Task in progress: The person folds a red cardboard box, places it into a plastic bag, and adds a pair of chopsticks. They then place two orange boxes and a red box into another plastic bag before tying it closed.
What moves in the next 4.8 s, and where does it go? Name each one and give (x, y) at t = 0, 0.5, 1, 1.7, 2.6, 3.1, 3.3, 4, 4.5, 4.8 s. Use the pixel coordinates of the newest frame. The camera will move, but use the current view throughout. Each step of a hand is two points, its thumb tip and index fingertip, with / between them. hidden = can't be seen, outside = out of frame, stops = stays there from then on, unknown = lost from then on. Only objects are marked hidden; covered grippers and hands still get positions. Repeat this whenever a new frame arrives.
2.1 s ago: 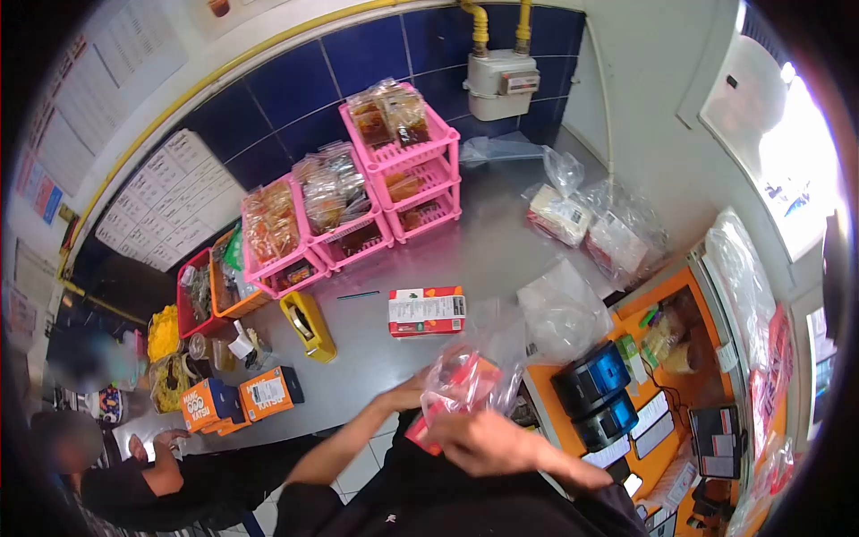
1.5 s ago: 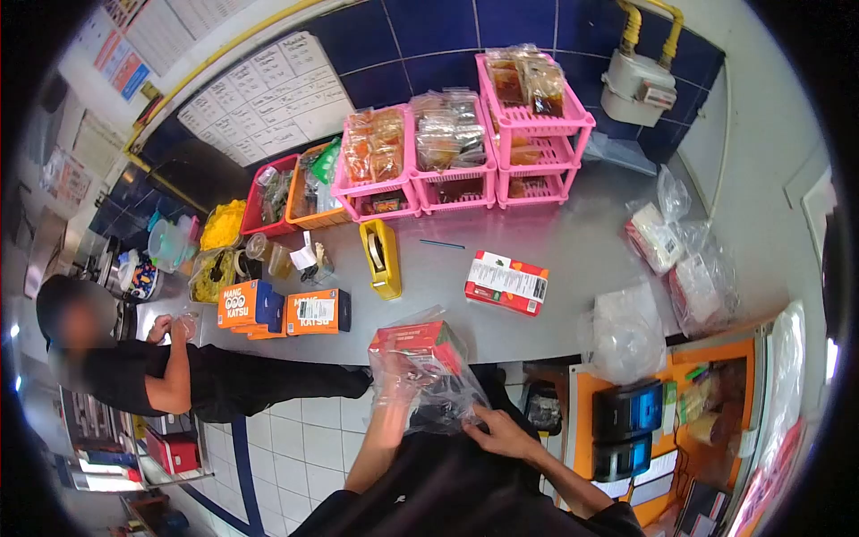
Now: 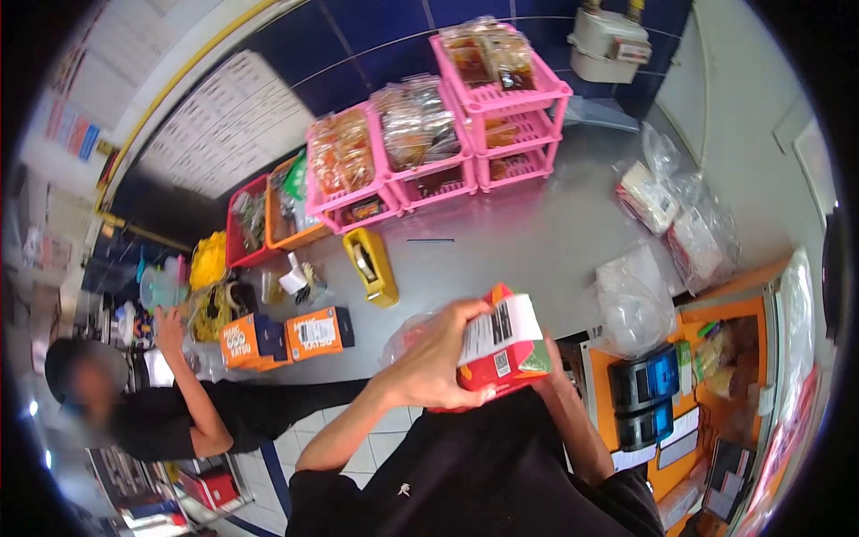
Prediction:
red box with white receipt: (494, 352) (437, 340) (427, 345) (423, 319) stops
clear plastic bag: (409, 344) (429, 351) (410, 353) (410, 313) stops
bundle of wrapped black chopsticks: hidden hidden hidden hidden hidden (378, 252) (401, 257) (414, 291) (419, 301) (410, 315)
left hand: (491, 391)/(483, 301) (458, 364)/(453, 310) (372, 394)/(361, 382) (310, 294)/(307, 289) (306, 195)/(308, 205) (301, 295)/(303, 288) (317, 301)/(315, 290) (313, 304)/(310, 298) (311, 302)/(312, 298) (310, 297)/(313, 291)
right hand: (525, 319)/(509, 311) (463, 327)/(454, 332) (414, 345)/(414, 345) (429, 281)/(422, 287) (433, 217)/(443, 224) (287, 253)/(304, 249) (314, 277)/(325, 274) (327, 302)/(343, 299) (331, 302)/(347, 318) (327, 312)/(339, 320)

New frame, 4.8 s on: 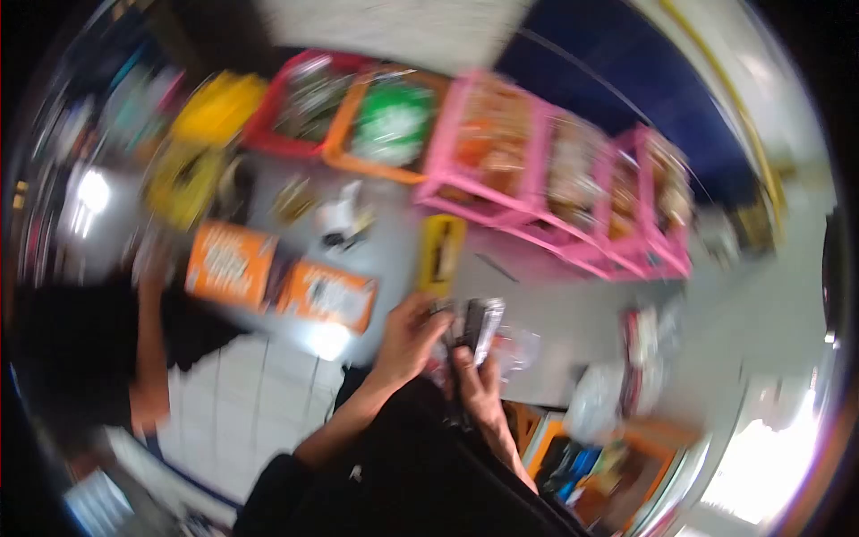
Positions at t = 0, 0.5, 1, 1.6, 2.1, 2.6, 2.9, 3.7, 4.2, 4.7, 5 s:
clear plastic bag: (507, 352) (507, 352) (507, 352) (507, 352) (507, 352) (470, 351) (490, 353) (489, 349) (487, 360) stops
bundle of wrapped black chopsticks: (472, 346) (479, 411) (407, 513) (465, 506) (590, 50) (407, 115) stops
wrapped pair of chopsticks: hidden hidden outside (435, 499) (323, 386) (404, 356) (522, 462) (507, 342) (482, 322) (463, 288) hidden
left hand: (448, 316)/(448, 307) (557, 474)/(549, 460) (531, 533)/(522, 532) (448, 490)/(438, 500) (319, 377)/(338, 395) (418, 391)/(427, 375) (548, 443)/(553, 431) (510, 346)/(522, 339) (518, 334)/(518, 329) (494, 329)/(495, 316) (502, 321)/(490, 318)
right hand: (460, 345)/(453, 351) (540, 511)/(550, 497) outside (464, 525)/(457, 523) (503, 88)/(566, 80) (508, 362)/(527, 358) (558, 370)/(564, 365) (567, 369)/(561, 359) (565, 366)/(559, 363) (561, 369)/(552, 367) (570, 371)/(558, 370)

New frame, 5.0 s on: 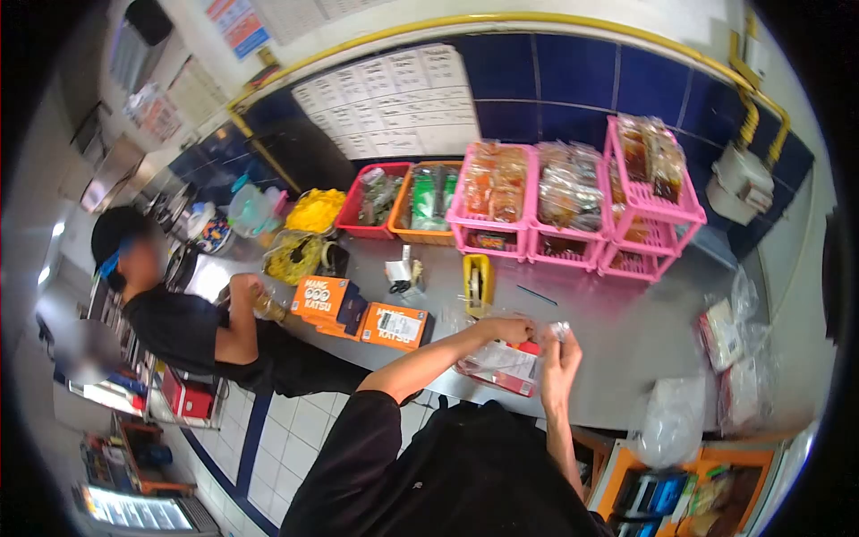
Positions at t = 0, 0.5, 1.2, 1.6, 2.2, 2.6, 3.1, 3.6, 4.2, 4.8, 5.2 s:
red box with white receipt: (501, 362) (501, 362) (503, 359) (459, 279) (358, 245) (360, 256) stops
clear plastic bag: (497, 354) (506, 349) (499, 353) (444, 262) (351, 235) (353, 249) stops
orange Mang Katsu box: (321, 297) (321, 297) (321, 297) (321, 297) (321, 297) (332, 307) (346, 324) (495, 368) (604, 340) stops
orange Mang Katsu box: (327, 322) (327, 322) (327, 322) (330, 323) (333, 325) (334, 326) (349, 339) (488, 385) (587, 371) stops
orange box with white receipt: (395, 326) (395, 326) (395, 326) (395, 326) (395, 326) (395, 326) (413, 341) (573, 379) (643, 363) stops
scissors and white paper bundle: (401, 274) (401, 274) (402, 275) (449, 274) (443, 290) stops
left hand: (535, 333)/(528, 335) (443, 343)/(430, 329) (409, 240)/(395, 232) (440, 267)/(429, 260) (317, 337)/(318, 333) (291, 298)/(311, 301) (321, 315)/(331, 315) (450, 358)/(464, 357) (532, 353)/(533, 349) (570, 428)/(572, 424) (582, 440)/(583, 433)
right hand: (552, 329)/(544, 333) (567, 327)/(555, 334) (515, 324)/(507, 339) (411, 145)/(431, 161) (337, 193)/(341, 200) (352, 260)/(362, 253) (430, 358)/(450, 338) (592, 391)/(609, 364) (757, 457)/(765, 447) unknown

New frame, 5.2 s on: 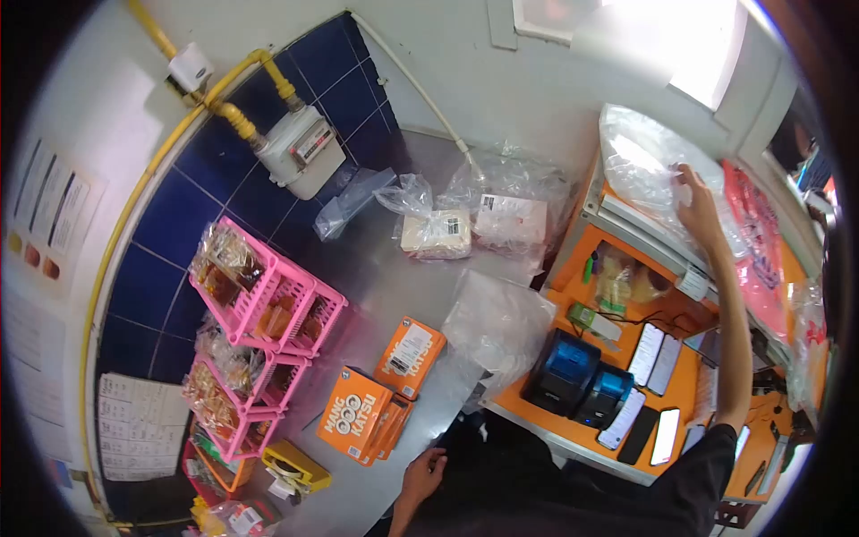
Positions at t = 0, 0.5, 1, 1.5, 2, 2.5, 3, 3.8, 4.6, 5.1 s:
large clear plastic bag: (658, 175) (648, 172) (648, 176) (649, 183) (655, 171) (683, 142) (687, 296) (498, 491) (611, 513) (640, 492)
left hand: (444, 455)/(442, 447) (461, 249)/(461, 231) (513, 239)/(513, 218) (508, 287)/(511, 265) (464, 442)/(460, 440) (481, 449)/(476, 443) (541, 421)/(541, 404) (499, 472)/(504, 469) (680, 384)/(690, 373) (639, 501)/(635, 493)
right hand: (681, 191)/(675, 168) (683, 187)/(684, 174) (686, 198)/(683, 180) (687, 197)/(686, 182) (699, 190)/(698, 176) (742, 86)/(747, 86) (716, 326)/(717, 320) (519, 487)/(526, 474) (626, 521)/(622, 519) (640, 504)/(640, 496)

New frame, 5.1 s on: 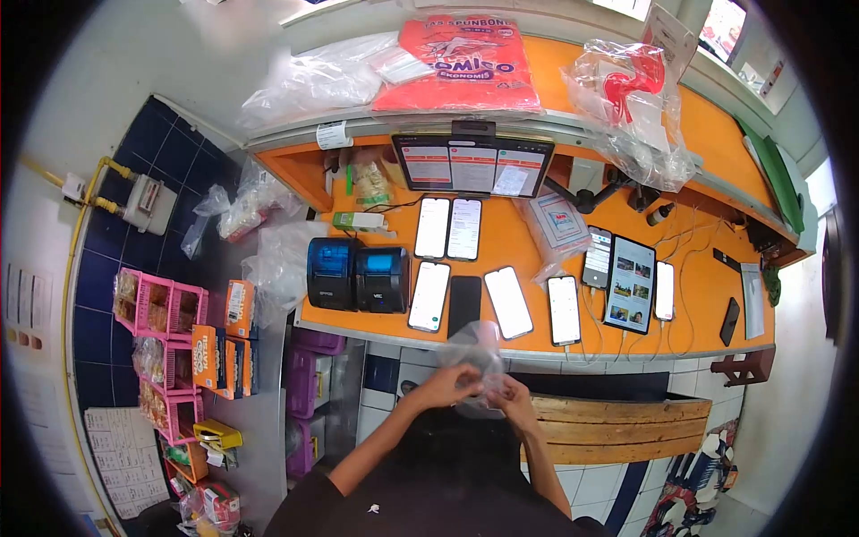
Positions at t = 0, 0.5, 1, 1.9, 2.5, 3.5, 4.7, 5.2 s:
large clear plastic bag: (472, 369) (456, 365) (447, 372) (382, 369) (378, 382) (441, 386) (433, 382) (458, 393)
tied bag with cream box: (239, 217) (239, 217) (239, 217) (239, 217) (239, 217) (239, 217) (244, 210) (179, 118)
left hand: (478, 382)/(476, 374) (450, 387)/(446, 378) (429, 379)/(434, 372) (298, 360)/(296, 385) (316, 371)/(304, 386) (356, 403)/(362, 391) (234, 207)/(223, 205) (161, 107)/(162, 116)
right hand: (491, 386)/(489, 377) (454, 374)/(454, 381) (438, 373)/(446, 380) (475, 350)/(481, 358) (450, 362)/(455, 352) (502, 408)/(507, 405) (407, 414)/(418, 408) (428, 400)/(428, 405)

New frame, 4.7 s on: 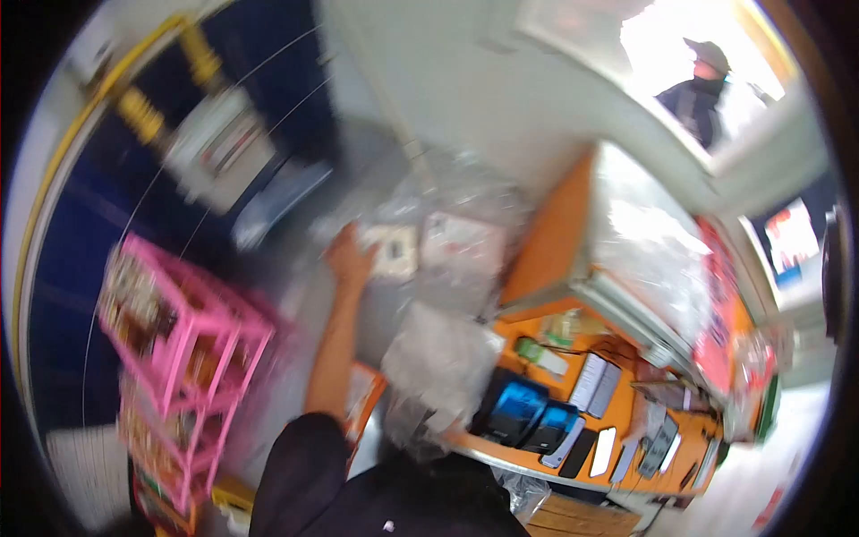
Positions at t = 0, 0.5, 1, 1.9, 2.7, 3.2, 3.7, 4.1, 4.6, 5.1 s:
orange Mang Katsu box: (301, 465) (301, 465) (301, 465) (301, 465) (300, 471) (306, 475) (399, 516) (337, 527) outside outside
orange Mang Katsu box: (322, 466) (322, 466) (322, 466) (322, 466) (322, 466) (322, 466) (322, 466) (322, 466) (312, 488) (300, 517)
large clear plastic bag: (521, 494) (509, 490) (528, 486) (474, 529) outside (407, 529) outside outside outside outside
tied bag with cream box: (387, 250) (598, 204) (754, 320) hidden hidden hidden hidden hidden hidden hidden
left hand: (376, 240)/(355, 223) (660, 172)/(607, 150) (773, 298)/(776, 280) (451, 522)/(459, 518) (320, 485)/(295, 477) (328, 498)/(277, 457) (388, 526)/(366, 508) (349, 526)/(318, 532) (333, 510)/(307, 498) (328, 529)/(247, 507)
right hand: (492, 516)/(498, 511) (483, 491)/(480, 495) (515, 494)/(507, 498) outside (465, 497)/(453, 497) (416, 464)/(395, 462) outside outside (410, 512)/(410, 518) (401, 491)/(406, 498)

